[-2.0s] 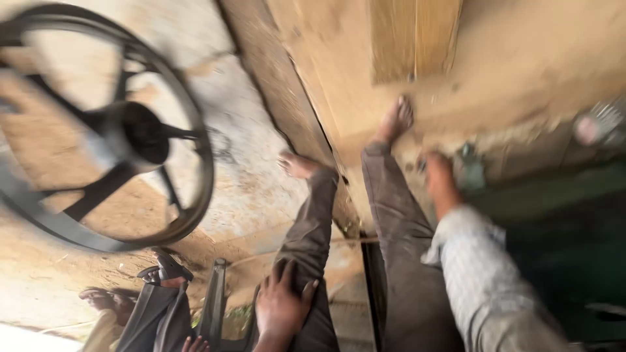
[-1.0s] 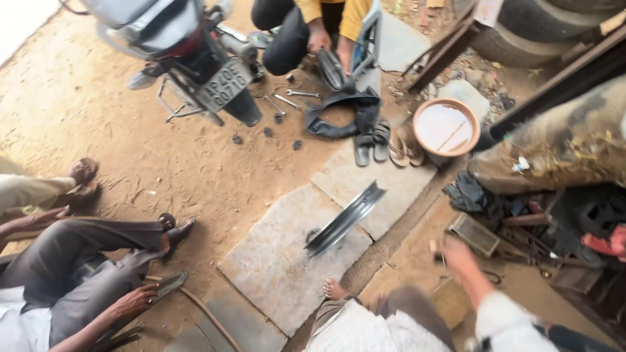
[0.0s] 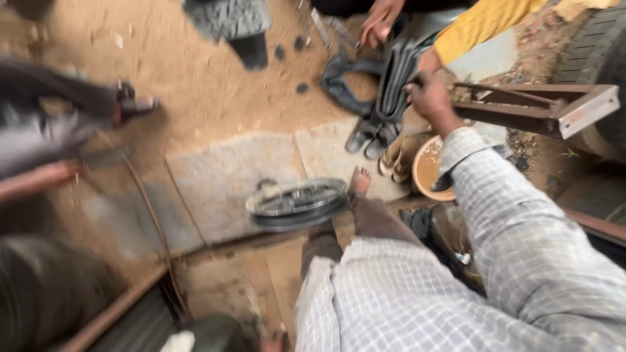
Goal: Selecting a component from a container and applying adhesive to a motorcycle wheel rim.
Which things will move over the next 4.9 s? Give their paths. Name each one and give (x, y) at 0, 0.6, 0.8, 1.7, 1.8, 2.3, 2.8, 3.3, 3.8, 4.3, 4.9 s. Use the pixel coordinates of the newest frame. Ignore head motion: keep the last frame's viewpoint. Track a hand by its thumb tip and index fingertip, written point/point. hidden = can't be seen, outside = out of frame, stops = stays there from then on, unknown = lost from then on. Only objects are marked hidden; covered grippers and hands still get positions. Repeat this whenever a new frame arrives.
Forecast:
small dark valve stem with metal tip: hidden (291, 331) (302, 331) (307, 317) (309, 319) (311, 314) (312, 314) (311, 312) (310, 302) hidden hidden
right hand: (407, 87)/(409, 85) (408, 104)/(399, 92) (423, 97)/(422, 80) (422, 84)/(420, 81) (420, 84)/(419, 82) (417, 84)/(418, 84) (410, 88)/(411, 85) (408, 80)/(422, 80) (411, 87)/(422, 87) (413, 86)/(419, 82) (411, 87)/(416, 83)

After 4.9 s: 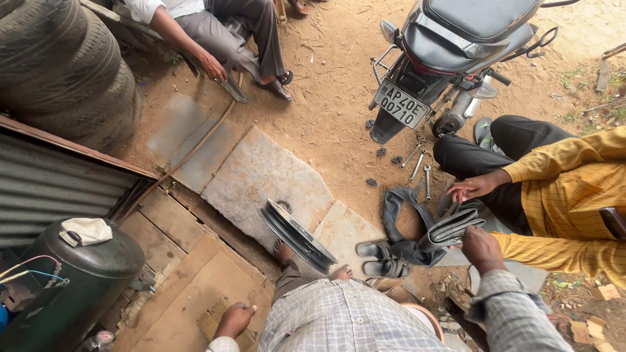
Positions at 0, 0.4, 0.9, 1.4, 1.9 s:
left hand: (256, 307)/(247, 311) (256, 310)/(248, 316) (244, 350)/(239, 351) (209, 343)/(208, 345) outside
right hand: (464, 234)/(468, 236) (457, 246)/(464, 242) (481, 257)/(494, 253) (397, 199)/(410, 198) (266, 225)/(275, 223)

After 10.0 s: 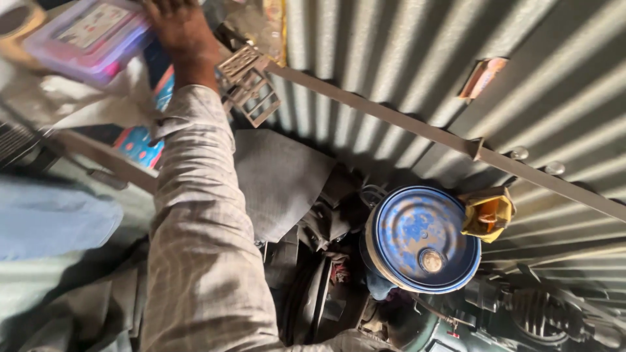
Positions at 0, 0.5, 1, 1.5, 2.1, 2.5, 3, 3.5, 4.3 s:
left hand: (197, 1)/outside (246, 49)/outside outside/(531, 351) outside outside outside outside outside/(541, 347) outside

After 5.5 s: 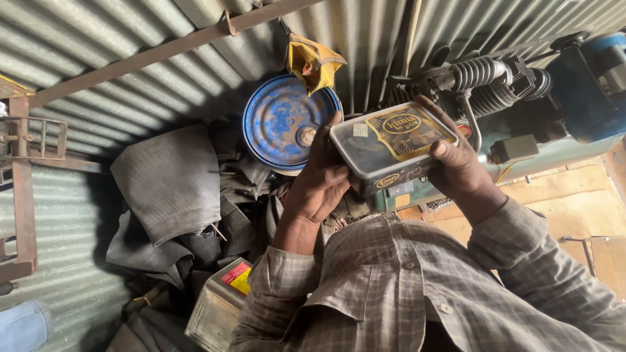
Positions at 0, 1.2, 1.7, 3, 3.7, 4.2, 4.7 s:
black plastic box with clear lid and gold label: (393, 147) (374, 161) (386, 183) (400, 190) (395, 184) (397, 181) (388, 160)
left hand: (342, 174)/(339, 116) (329, 161)/(329, 139) (339, 161)/(349, 164) (361, 162)/(358, 186) (336, 155)/(347, 142) (346, 168)/(354, 152) (362, 187)/(361, 178)
right hand: (440, 148)/(418, 101) (398, 212)/(423, 111) (474, 175)/(474, 163) (468, 206)/(453, 193) (473, 184)/(432, 183) (461, 171)/(421, 175) (426, 175)/(403, 171)

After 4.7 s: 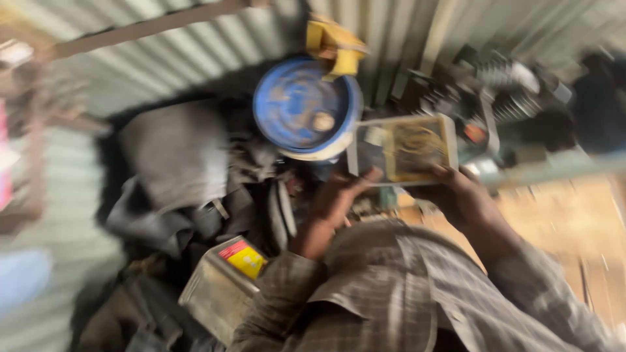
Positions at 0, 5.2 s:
right hand: (440, 169)/(417, 163) (420, 173)/(411, 174)

